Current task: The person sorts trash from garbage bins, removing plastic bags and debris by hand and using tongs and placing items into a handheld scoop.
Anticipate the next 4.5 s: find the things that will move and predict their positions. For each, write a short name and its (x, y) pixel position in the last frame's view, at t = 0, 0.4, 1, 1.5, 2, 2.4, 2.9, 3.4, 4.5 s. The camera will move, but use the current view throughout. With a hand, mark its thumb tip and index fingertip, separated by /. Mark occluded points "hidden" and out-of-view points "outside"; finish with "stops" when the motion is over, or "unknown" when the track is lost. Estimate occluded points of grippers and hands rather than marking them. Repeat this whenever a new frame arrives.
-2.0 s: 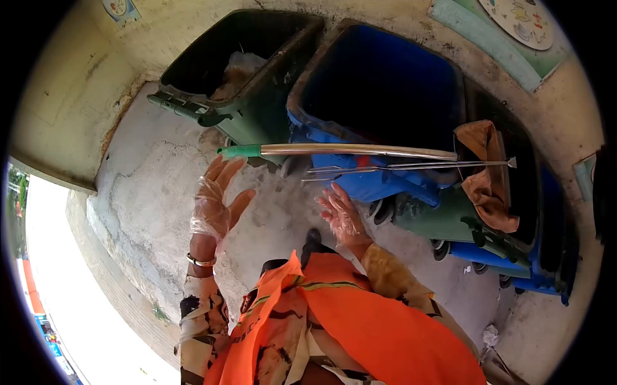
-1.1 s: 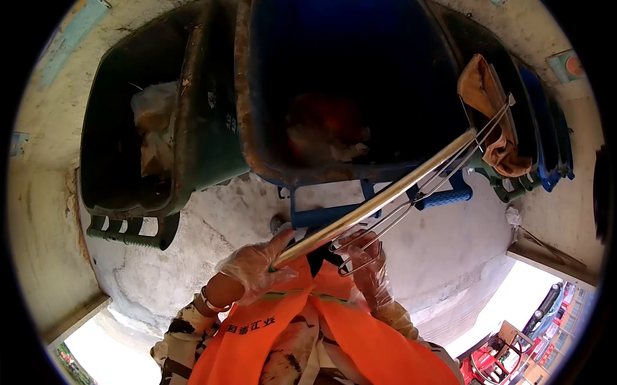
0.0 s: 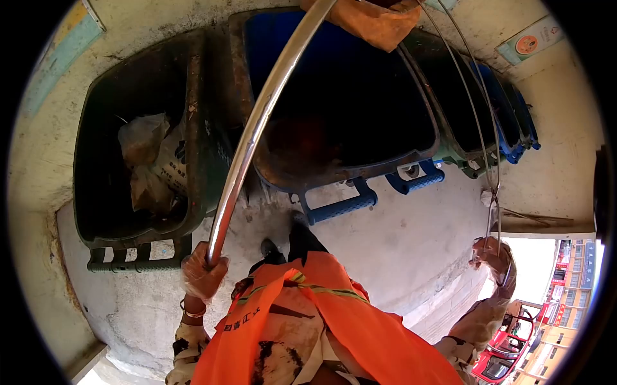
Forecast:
long-handled orange fabric scoop: (281, 72) (211, 102) (167, 104) (178, 121) (163, 126) (177, 125) (171, 114) (176, 115) (41, 303)
long metal wire tongs: (490, 144) (470, 91) (407, 119) (401, 112) (395, 105) (390, 100) (411, 109) (400, 93) (381, 95)
small clear plastic scrap: hidden hidden hidden hidden hidden (284, 101) (321, 109) (313, 80) (115, 14)
left hand: (223, 259)/(214, 258) (203, 268)/(197, 269) (225, 278)/(217, 281) (244, 285)/(234, 286) (248, 282)/(238, 283) (246, 281)/(238, 283) (244, 275)/(235, 275) (253, 281)/(244, 283) (165, 372)/(159, 374)
right hand: (483, 251)/(478, 249) (496, 165)/(498, 166) (423, 116)/(430, 112) (399, 102)/(409, 95) (360, 121)/(368, 110) (415, 115)/(420, 106) (420, 107)/(437, 110) (432, 104)/(445, 114) (445, 271)/(434, 284)

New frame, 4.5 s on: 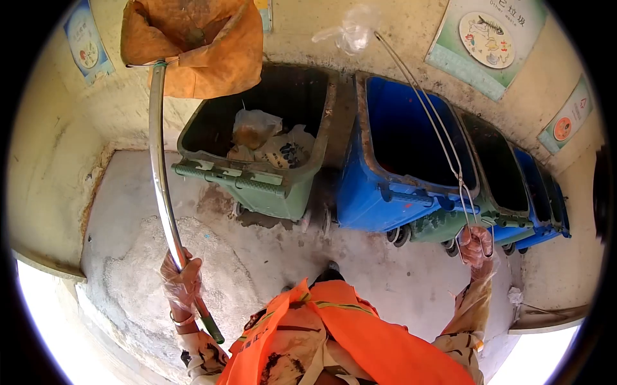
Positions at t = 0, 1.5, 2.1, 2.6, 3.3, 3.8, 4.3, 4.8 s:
long-handled orange fabric scoop: (156, 106) (128, 204) (147, 199) (145, 199) (132, 197) (130, 185) (127, 178) (135, 194)
long metal wire tongs: (442, 135) (192, 134) (277, 107) (285, 99) (302, 120) (284, 107) (125, 211) (151, 236)
small clear plastic scrap: (351, 33) (117, 163) hidden hidden hidden hidden hidden hidden
left hand: (197, 260)/(188, 257) (157, 292)/(149, 291) (160, 253)/(156, 254) (157, 251)/(155, 253) (140, 248)/(139, 249) (124, 230)/(126, 220) (109, 222)/(121, 212) (129, 231)/(132, 235)
right hand: (477, 229)/(470, 241) (248, 135)/(260, 111) (317, 117)/(333, 105) (307, 106)/(324, 100) (336, 150)/(360, 147) (320, 175)/(340, 176) (155, 220)/(167, 208) (238, 120)/(240, 120)

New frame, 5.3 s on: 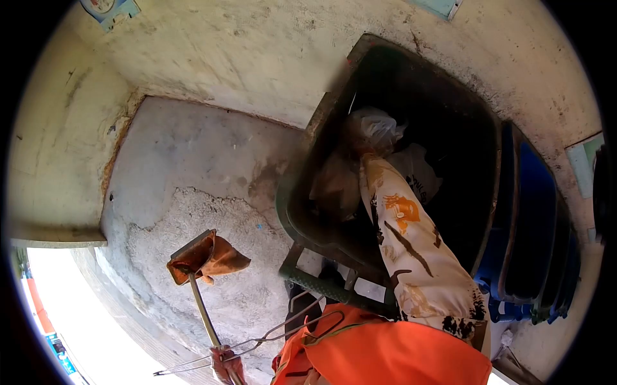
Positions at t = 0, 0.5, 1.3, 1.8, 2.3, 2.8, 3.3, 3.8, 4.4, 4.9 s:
long-handled orange fabric scoop: (196, 289) (200, 287) (201, 279) (203, 284) (201, 298) (191, 293) (198, 296) (204, 309) (190, 302) (189, 298)
long metal wire tongs: (246, 346) (242, 333) (235, 325) (234, 327) (233, 327) (219, 326) (221, 329) (223, 336) (215, 323) (216, 322)
translucent white plastic bag: (373, 130) (393, 160) (377, 184) (374, 177) (380, 167) (379, 180) (380, 178) (376, 175) (400, 236) (415, 220)
left hand: (208, 349)/(217, 350) (208, 336)/(217, 340) (202, 331)/(213, 333) (202, 338)/(214, 339) (202, 339)/(211, 342) (191, 334)/(201, 337) (196, 336)/(206, 339) (202, 344)/(211, 346) (189, 331)/(197, 336) (189, 327)/(196, 330)
right hand: (347, 149)/(348, 147) (438, 205)/(447, 199) (400, 247)/(404, 242) (414, 139)/(416, 137) (415, 140)/(415, 140) (403, 212)/(404, 210) (425, 158)/(430, 160) (398, 161)/(403, 160) (445, 215)/(445, 216) (471, 208)/(472, 211)

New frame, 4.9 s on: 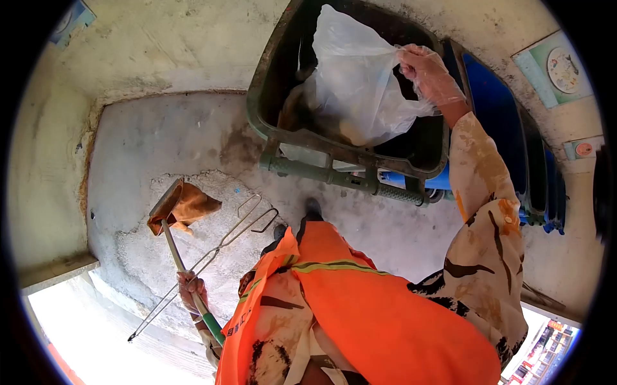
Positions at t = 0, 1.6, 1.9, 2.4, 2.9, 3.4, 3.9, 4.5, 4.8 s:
long-handled orange fabric scoop: (171, 241) (175, 230) (178, 230) (180, 233) (181, 230) (175, 222) (176, 236) stops
long metal wire tongs: (202, 262) (210, 263) (212, 264) (214, 268) (216, 260) (215, 261) (213, 266) stops
translucent white plastic bag: (357, 82) (380, 73) (371, 63) (369, 67) (358, 49) (339, 40) (319, 99) (332, 75) (359, 79)
right hand: (400, 55)/(402, 58) (404, 60)/(402, 50) (392, 88)/(390, 80) (365, 95)/(367, 90) (356, 69)/(357, 63) (342, 49)/(346, 51) (364, 109)/(355, 100) (353, 50)/(351, 50) (379, 63)/(374, 55)

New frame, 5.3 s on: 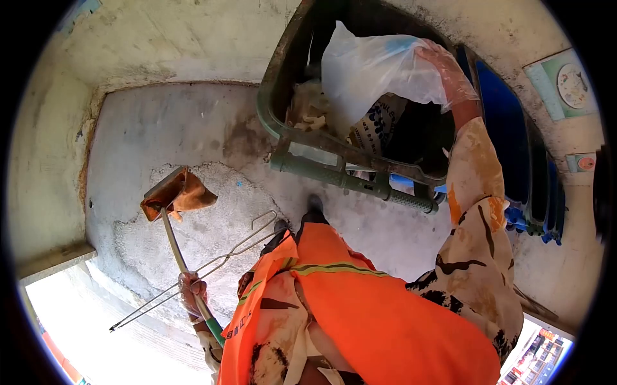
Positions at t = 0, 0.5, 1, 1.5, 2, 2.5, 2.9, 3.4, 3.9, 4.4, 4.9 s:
long-handled orange fabric scoop: (169, 229) (170, 228) (171, 229) (171, 228) (171, 223) (170, 221) (172, 226) (170, 222) (172, 230) (170, 231) (151, 213)
translucent white plastic bag: (376, 72) (406, 49) (387, 47) (398, 49) (386, 90) (365, 92) (378, 99) (384, 94) (378, 104) (379, 107) (390, 69)
right hand: (420, 52)/(412, 46) (441, 56)/(440, 38) (435, 30)/(430, 34) (427, 38)/(423, 37) (411, 77)/(414, 77) (362, 84)/(366, 84) (386, 82)/(391, 78) (385, 74)/(386, 74) (403, 65)/(391, 66) (406, 70)/(399, 65) (416, 44)/(411, 46)

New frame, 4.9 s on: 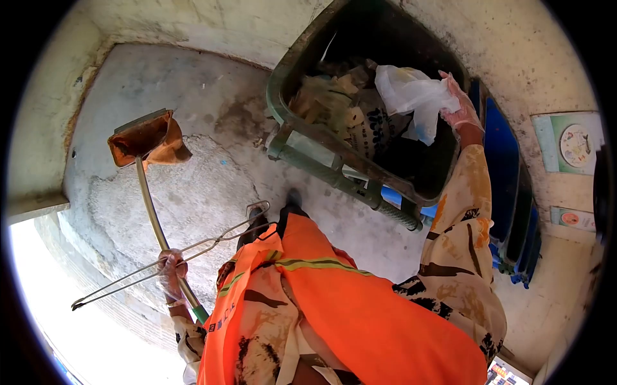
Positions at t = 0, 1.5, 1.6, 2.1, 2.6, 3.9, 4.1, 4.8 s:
long-handled orange fabric scoop: (144, 183) (108, 150) (102, 144) (99, 163) (108, 163) (142, 141) (158, 147) (169, 159)
long metal wire tongs: (183, 256) (120, 270) (119, 250) (127, 242) (131, 239) (217, 121) (212, 127) (235, 140)
translucent white plastic bag: (413, 98) (106, 87) (97, 83) (91, 100) (105, 103) (136, 93) (148, 100) (176, 122)
left hand: (169, 255)/(173, 256) (153, 259)/(154, 258) (148, 234)/(150, 235) (140, 227)/(144, 227) (139, 229)/(143, 229) (162, 245)/(142, 216) (164, 248)/(148, 219) (172, 249)/(162, 228)
right hand: (444, 84)/(437, 83) (204, 150)/(202, 140) (216, 185)/(211, 176) (246, 197)/(234, 184) (244, 202)/(234, 180) (285, 168)/(293, 166) (266, 150)/(271, 146) (299, 166)/(303, 163)

